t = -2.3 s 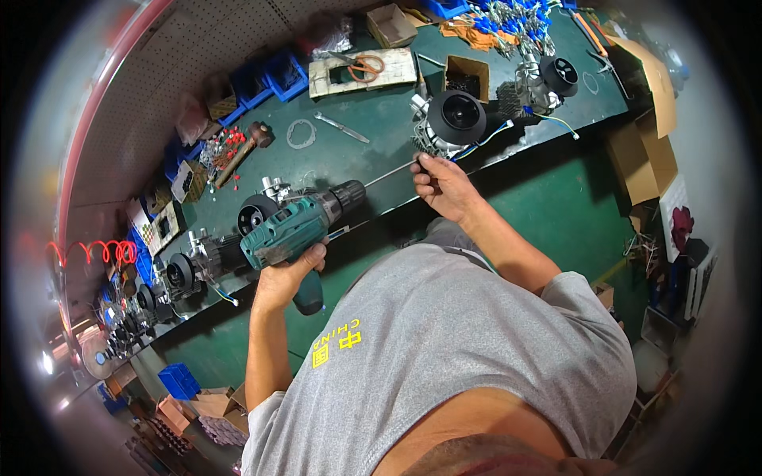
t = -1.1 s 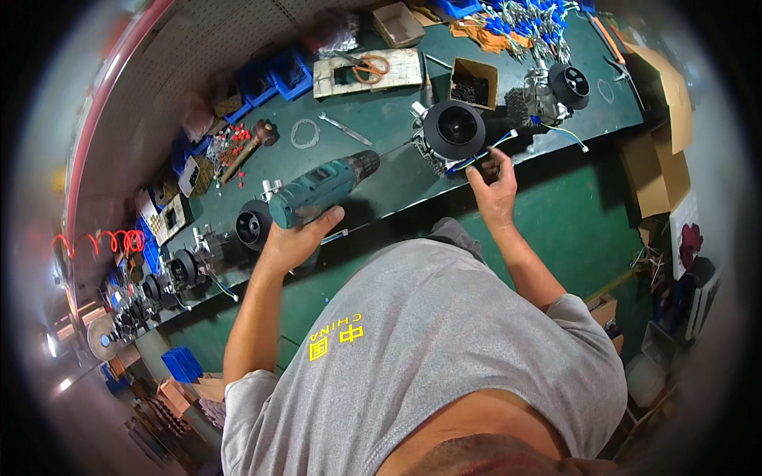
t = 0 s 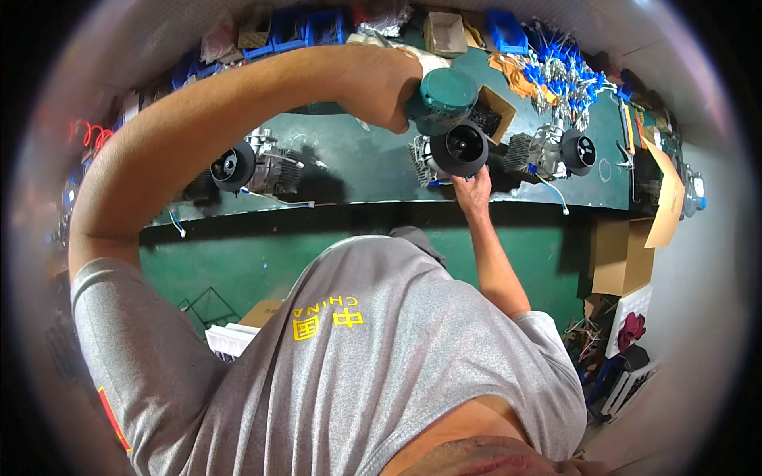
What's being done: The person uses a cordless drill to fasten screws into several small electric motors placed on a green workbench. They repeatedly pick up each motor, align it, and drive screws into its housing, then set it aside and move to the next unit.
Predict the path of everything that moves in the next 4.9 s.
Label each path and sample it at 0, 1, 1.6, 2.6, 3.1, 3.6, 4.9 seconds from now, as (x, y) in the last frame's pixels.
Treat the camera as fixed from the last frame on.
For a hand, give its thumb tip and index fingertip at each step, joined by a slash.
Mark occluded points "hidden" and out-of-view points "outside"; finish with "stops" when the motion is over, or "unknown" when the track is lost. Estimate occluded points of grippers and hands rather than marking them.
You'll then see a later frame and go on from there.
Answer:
teal cordless drill: (442, 101) (286, 166) (286, 173) (163, 227) (168, 233) (195, 205) (171, 140)
small cardboard box of black screws: (491, 115) (487, 115) (485, 115) (353, 88) (335, 126) stops
left hand: (396, 125)/(405, 102) (320, 184)/(310, 162) (320, 183)/(310, 166) (184, 229)/(181, 212) (186, 242)/(183, 227) (216, 218)/(216, 207) (175, 167)/(179, 146)
right hand: (446, 170)/(466, 156) (503, 121)/(506, 122) (501, 122)/(504, 120) (387, 74)/(386, 64) (370, 107)/(367, 108) (323, 139)/(323, 133) (280, 147)/(269, 136)

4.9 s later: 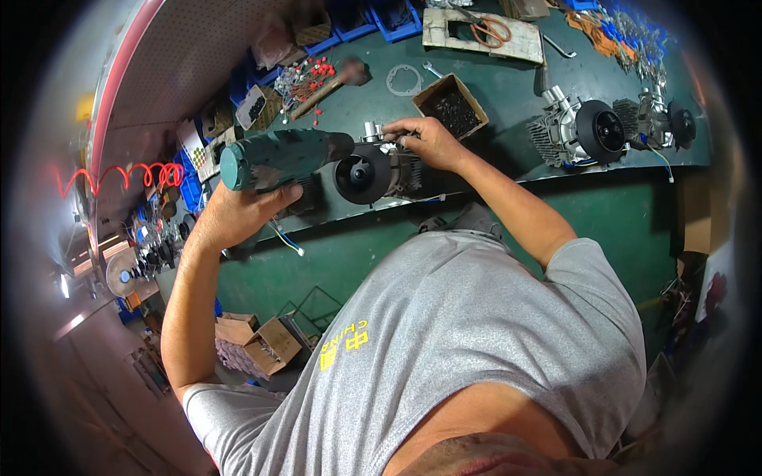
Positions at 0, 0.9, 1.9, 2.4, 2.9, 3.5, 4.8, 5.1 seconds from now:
teal cordless drill: (280, 159) (307, 160) (269, 172) (260, 250) (247, 270) (273, 293) (282, 289) (282, 288)
handful of black screws: hidden hidden hidden hidden (474, 127) (395, 236) (388, 228) (379, 219)
left hand: (298, 190)/(291, 163) (315, 192)/(313, 167) (301, 199)/(293, 173) (298, 259)/(277, 233) (274, 281)/(262, 262) (293, 309)/(287, 292) (297, 302)/(290, 288) (298, 301)/(292, 295)
right hand: (403, 142)/(386, 131) (394, 165)/(389, 140) (446, 119)/(441, 105) (447, 114)/(447, 113) (470, 111)/(460, 116) (387, 223)/(380, 215) (372, 209)/(373, 203) (366, 201)/(367, 197)

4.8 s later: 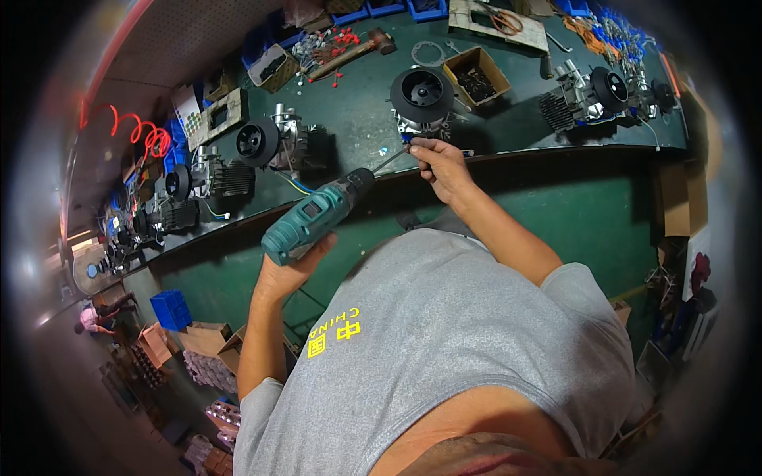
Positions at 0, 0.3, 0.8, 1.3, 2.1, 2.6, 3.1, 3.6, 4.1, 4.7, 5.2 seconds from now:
teal cordless drill: (314, 219) (315, 218) (312, 201) (316, 122) (332, 85) (353, 87) (357, 97) (319, 128) (324, 173) (336, 178) (343, 184)
handful of black screws: (429, 170) (417, 163) (410, 155) hidden hidden hidden hidden (464, 160) (467, 163) (466, 162) (451, 160)
left hand: (334, 235)/(326, 218) (334, 235)/(326, 229) (330, 220)/(323, 208) (321, 158)/(320, 131) (332, 125)/(337, 98) (345, 127)/(358, 98) (348, 134)/(358, 105) (332, 169)/(337, 135) (352, 200)/(346, 183) (363, 203)/(359, 189) (365, 204)/(359, 186)
right hand: (413, 149)/(413, 144) (405, 143)/(406, 139) (406, 141)/(405, 136) (441, 136)/(442, 137) (444, 133)/(451, 127) (445, 132)/(452, 126) (446, 132)/(452, 126) (462, 148)/(456, 139) (461, 145)/(455, 141) (460, 134)/(455, 136) (443, 132)/(442, 133)

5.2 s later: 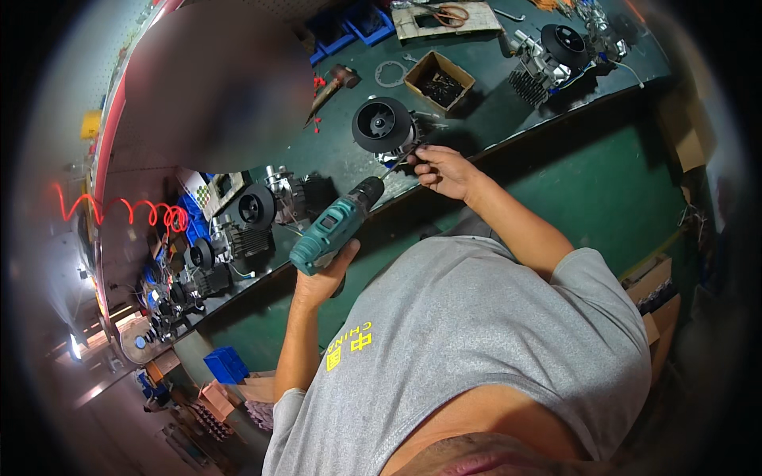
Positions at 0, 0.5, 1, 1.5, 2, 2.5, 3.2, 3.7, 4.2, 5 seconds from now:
teal cordless drill: (333, 230) (339, 209) (358, 124) (363, 125) (372, 128) (304, 197) (304, 245) (294, 233) (293, 209) (304, 217)
left hand: (357, 242)/(348, 227) (356, 226)/(348, 210) (360, 161)/(360, 132) (358, 162)/(361, 130) (364, 164)/(357, 143) (339, 215)/(326, 183) (330, 262)/(323, 243) (323, 237)/(313, 224) (318, 207)/(315, 201) (328, 213)/(320, 206)
right hand: (418, 150)/(417, 151) (424, 147)/(426, 144) (422, 149)/(429, 143) (421, 150)/(429, 142) (421, 150)/(427, 143) (468, 149)/(465, 149) (402, 111)/(402, 116) (360, 78)/(360, 90) (352, 64)/(356, 75) (344, 71)/(345, 81)

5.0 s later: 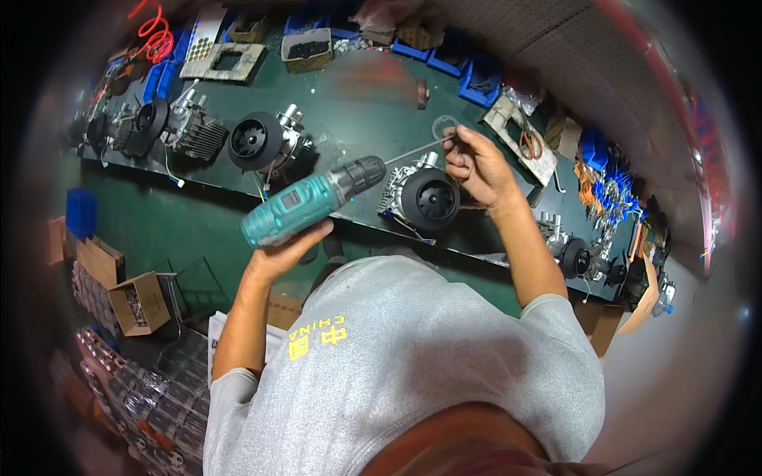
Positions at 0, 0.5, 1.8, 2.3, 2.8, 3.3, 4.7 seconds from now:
teal cordless drill: (301, 207) (291, 195) (339, 162) (429, 140) (409, 149) (395, 138) (251, 278)
small cardboard box of black screws: (478, 182) (478, 182) (478, 182) (478, 182) (478, 182) (493, 184) (384, 107)
left hand: (329, 228)/(323, 211) (312, 222)/(307, 196) (333, 200)/(335, 174) (383, 171)/(386, 148) (384, 178)/(386, 155) (405, 180)/(408, 146) (285, 276)/(267, 260)
right hand: (459, 131)/(448, 136) (407, 157)/(409, 160) (407, 161)/(405, 167) (416, 159)/(417, 157) (406, 156)/(409, 161) (460, 153)/(464, 152) (405, 99)/(410, 101)

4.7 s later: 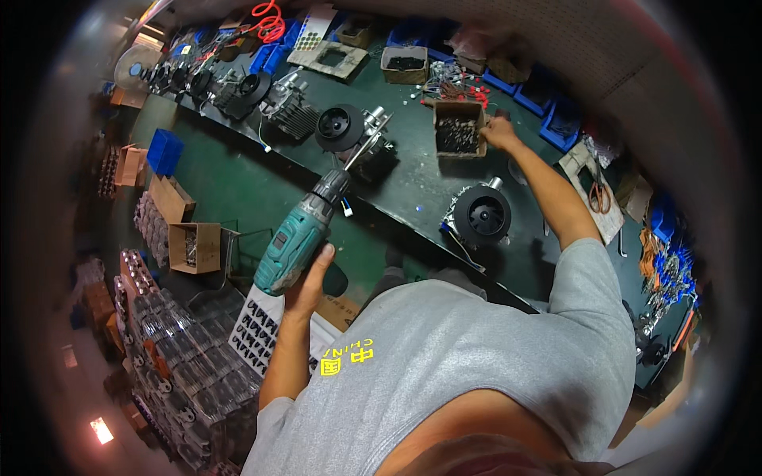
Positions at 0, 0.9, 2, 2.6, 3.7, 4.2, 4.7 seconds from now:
teal cordless drill: (298, 240) (249, 215) (258, 179) (267, 98) (321, 85) stops
small cardboard box of black screws: (460, 130) (438, 152) stops
left hand: (328, 248)/(317, 231) (265, 231)/(269, 216) (271, 202)/(277, 183) (265, 125)/(273, 106) (301, 105)/(321, 90) (302, 111)/(317, 99) (301, 111)/(321, 95)
right hand: (481, 126)/(487, 130) (397, 189)/(400, 191) (400, 157)/(388, 154) (384, 137)/(380, 130) (366, 152)/(380, 137) stops

